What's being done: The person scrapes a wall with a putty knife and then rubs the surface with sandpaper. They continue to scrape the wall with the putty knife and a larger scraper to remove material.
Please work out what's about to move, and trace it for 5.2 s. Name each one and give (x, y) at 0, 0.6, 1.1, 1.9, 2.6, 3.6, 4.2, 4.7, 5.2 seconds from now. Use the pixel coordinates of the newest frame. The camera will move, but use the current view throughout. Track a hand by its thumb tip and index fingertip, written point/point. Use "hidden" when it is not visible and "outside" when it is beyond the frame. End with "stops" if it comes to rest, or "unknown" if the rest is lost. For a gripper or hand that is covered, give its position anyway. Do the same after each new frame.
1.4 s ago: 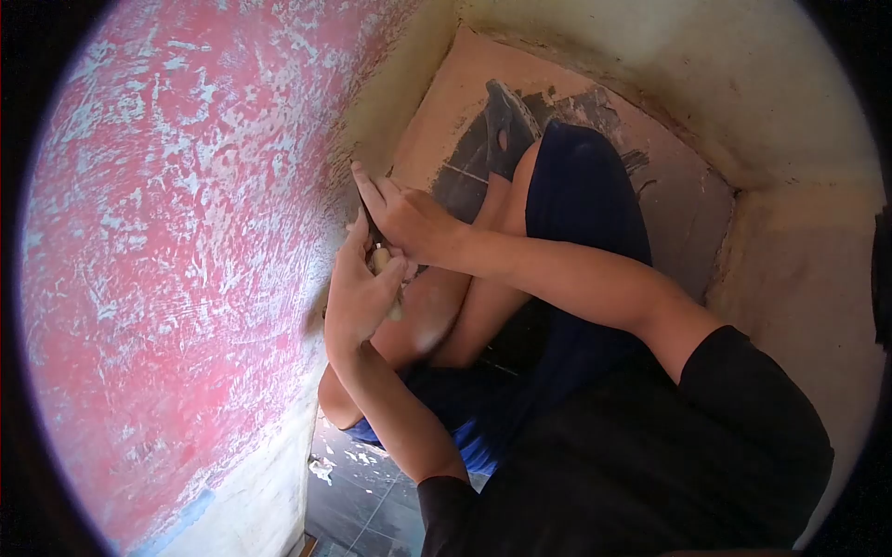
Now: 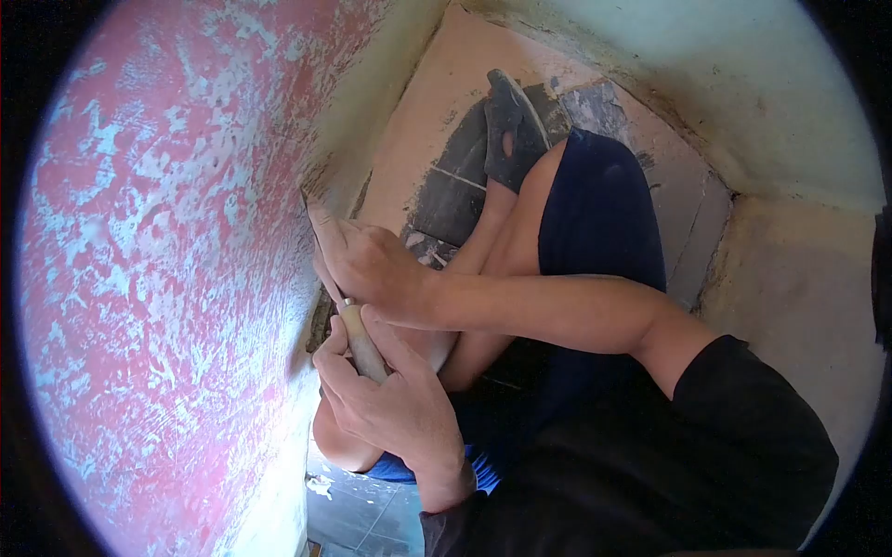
putty knife with wooden handle: (343, 297) (340, 296) (340, 294) (353, 255) (355, 259) (352, 264) (355, 261) (358, 243) (356, 249)
left hand: (371, 312)/(342, 329) (364, 314)/(343, 332) (367, 312)/(346, 326) (374, 276)/(355, 295) (380, 278)/(362, 299) (382, 282)/(361, 301) (381, 279)/(366, 297) (378, 264)/(361, 283) (380, 272)/(364, 289)
right hand: (334, 263)/(320, 197) (334, 265)/(318, 203) (335, 255)/(325, 192) (339, 226)/(344, 201) (336, 206)/(340, 186) (328, 214)/(337, 200) (331, 203)/(332, 192) (337, 193)/(342, 181) (335, 202)/(342, 188)

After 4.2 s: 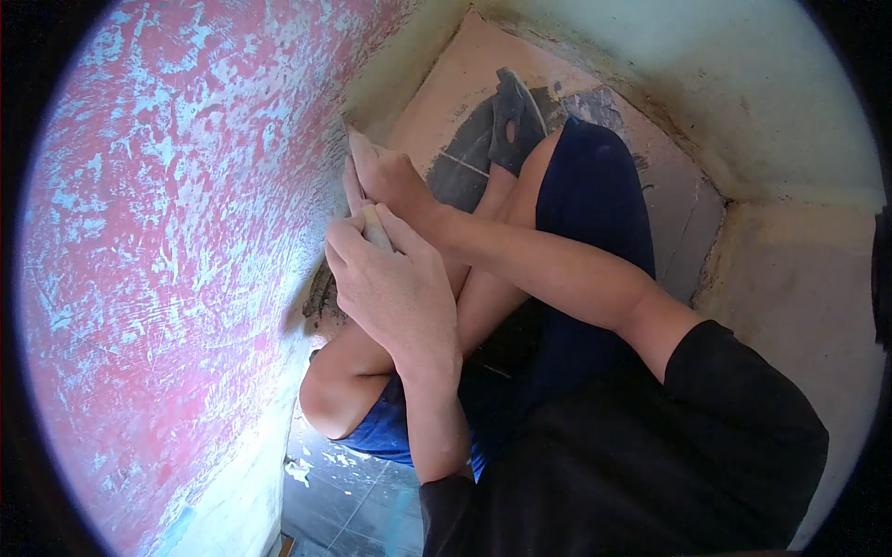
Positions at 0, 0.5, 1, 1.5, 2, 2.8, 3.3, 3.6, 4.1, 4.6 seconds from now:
putty knife with wooden handle: (365, 205) (370, 190) (367, 195) (372, 187) (368, 196) (372, 181) (367, 191) (369, 187) (373, 181) (377, 172)
left hand: (388, 207)/(372, 228) (387, 198)/(369, 217) (389, 200)/(371, 219) (388, 195)/(373, 215) (388, 207)/(370, 226) (390, 189)/(374, 210) (387, 198)/(373, 219) (389, 194)/(374, 214) (394, 189)/(375, 210) (393, 182)/(377, 202)
right hand: (349, 160)/(352, 150) (356, 153)/(362, 142) (353, 162)/(361, 149) (360, 155)/(367, 129) (354, 161)/(361, 143) (361, 151)/(367, 123) (356, 157)/(361, 124) (358, 147)/(365, 143) (361, 140)/(371, 137) (362, 143)/(372, 130)

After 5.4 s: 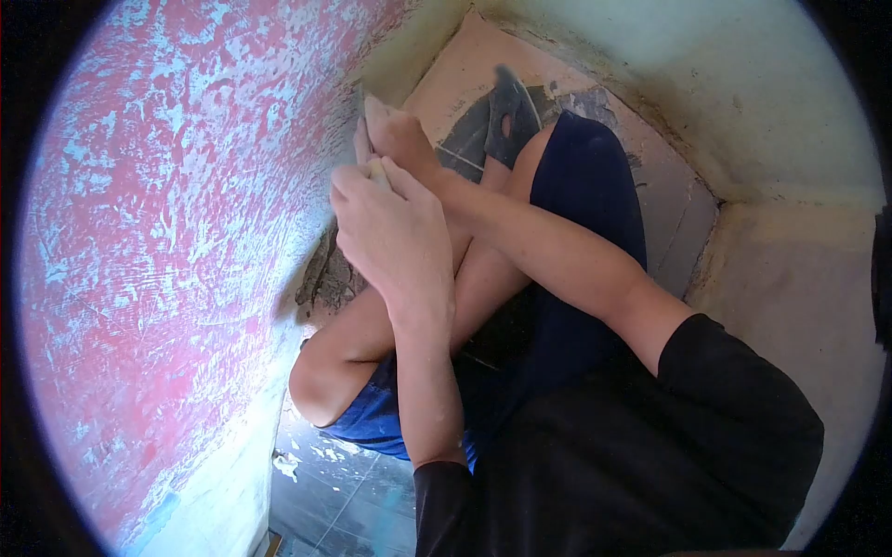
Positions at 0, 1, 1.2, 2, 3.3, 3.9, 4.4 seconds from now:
putty knife with wooden handle: (374, 157) (367, 168) (361, 167) (367, 162) (340, 177) (362, 166) (366, 158)
left hand: (391, 163)/(374, 183) (381, 177)/(367, 198) (377, 174)/(361, 195) (385, 167)/(369, 187) (353, 182)/(336, 199) (382, 169)/(367, 184) (386, 163)/(371, 175)
right hand: (360, 130)/(369, 109) (354, 134)/(356, 99) (350, 132)/(355, 106) (360, 132)/(367, 117) (341, 143)/(331, 129) (350, 133)/(337, 124) (363, 123)/(355, 119)

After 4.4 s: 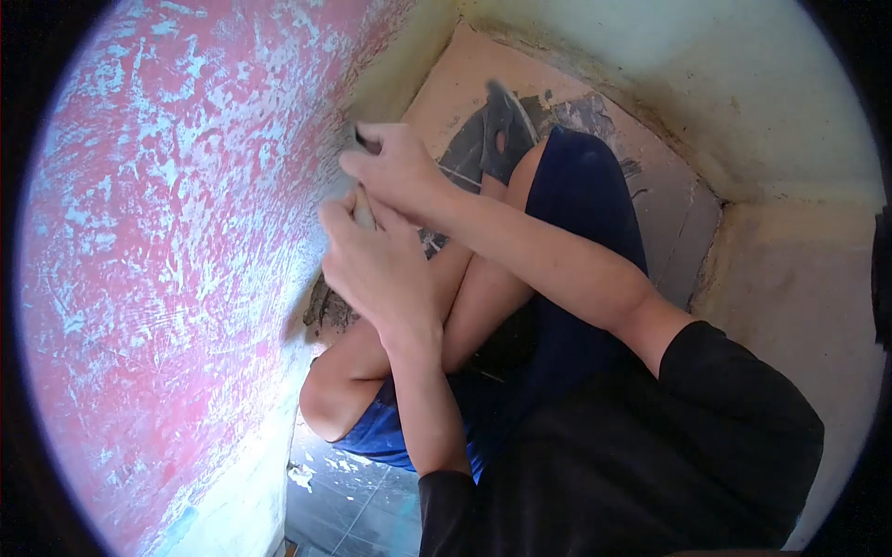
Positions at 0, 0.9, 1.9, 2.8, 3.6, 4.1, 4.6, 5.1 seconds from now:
putty knife with wooden handle: (360, 189) (366, 184) (374, 172) (377, 178) (373, 181) (378, 181) (376, 187) (381, 176)
left hand: (376, 197)/(363, 209) (387, 187)/(372, 202) (392, 179)/(375, 188) (393, 184)/(376, 194) (398, 190)/(382, 202) (395, 187)/(378, 197) (395, 196)/(380, 206) (390, 184)/(376, 196)
right hand: (354, 153)/(348, 148) (351, 147)/(354, 147) (353, 141)/(361, 145) (356, 150)/(365, 154) (358, 153)/(364, 155) (365, 148)/(373, 150) (361, 157)/(358, 164) (365, 148)/(374, 155)

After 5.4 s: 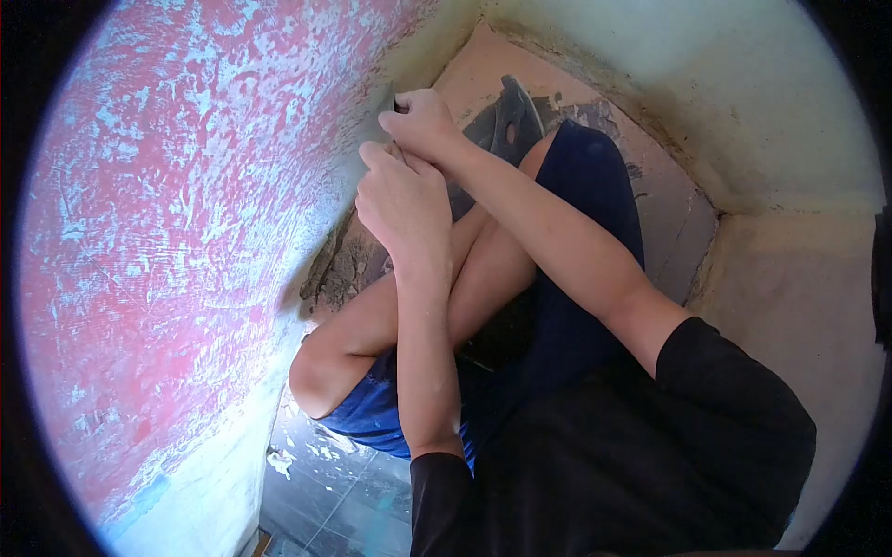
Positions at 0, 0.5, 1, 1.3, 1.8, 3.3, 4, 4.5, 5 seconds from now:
putty knife with wooden handle: (394, 146) (395, 149) (398, 146) (396, 148) (396, 151) (404, 141) (402, 139) (404, 132) (407, 133)
left hand: (408, 154)/(393, 167) (412, 154)/(396, 168) (416, 148)/(399, 161) (414, 151)/(398, 163) (416, 153)/(399, 163) (424, 144)/(406, 154) (423, 140)/(406, 155) (421, 136)/(406, 145) (425, 135)/(408, 144)
right hand: (385, 124)/(391, 131) (382, 127)/(388, 134) (384, 123)/(391, 127) (383, 124)/(392, 132) (382, 120)/(392, 126) (395, 101)/(404, 106) stops

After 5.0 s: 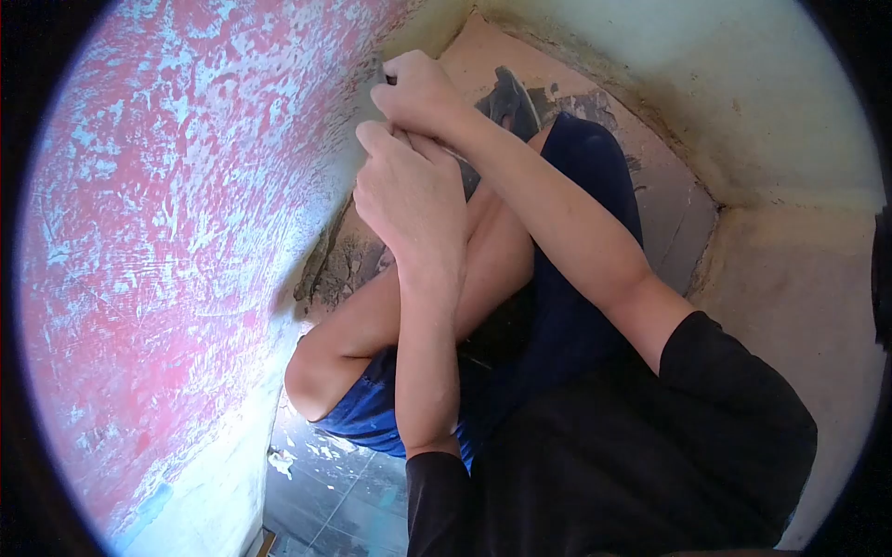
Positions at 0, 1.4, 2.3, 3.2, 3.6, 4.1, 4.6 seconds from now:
left hand: (415, 131)/(398, 141) (416, 139)/(397, 150) (414, 130)/(398, 140) (422, 121)/(404, 134) (425, 118)/(407, 129) stops
right hand: (380, 92)/(390, 96) (382, 97)/(390, 99) (386, 89)/(397, 91) (389, 87)/(401, 91) (393, 81)/(404, 83) stops

